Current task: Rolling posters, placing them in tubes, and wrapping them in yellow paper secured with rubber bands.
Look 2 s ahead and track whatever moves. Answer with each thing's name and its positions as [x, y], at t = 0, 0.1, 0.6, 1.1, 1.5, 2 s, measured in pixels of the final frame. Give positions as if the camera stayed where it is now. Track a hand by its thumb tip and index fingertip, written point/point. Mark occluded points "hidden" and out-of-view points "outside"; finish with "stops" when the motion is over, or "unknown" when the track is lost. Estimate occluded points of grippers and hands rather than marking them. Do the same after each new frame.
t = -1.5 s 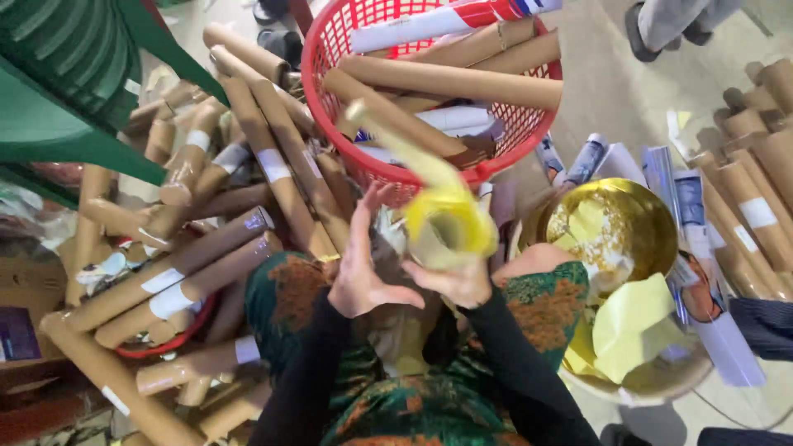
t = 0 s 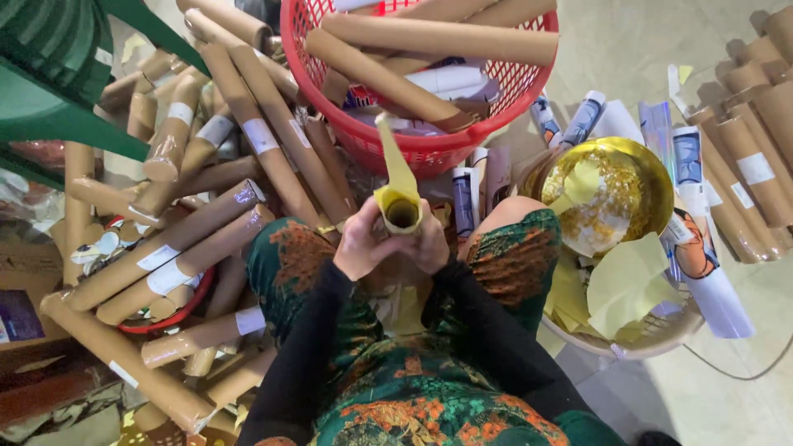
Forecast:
cardboard tube with yellow paper wrapping: [400, 216] [398, 208] [409, 195] [409, 192] [411, 205] [417, 226]
left hand: [412, 254]/[405, 205] [408, 233]/[387, 183] [408, 219]/[396, 181] [408, 214]/[405, 195] [416, 228]/[396, 185] [427, 243]/[400, 200]
right hand: [388, 236]/[406, 202] [394, 241]/[415, 184] [411, 230]/[410, 190] [421, 221]/[406, 184] [425, 206]/[414, 191] [423, 217]/[415, 193]

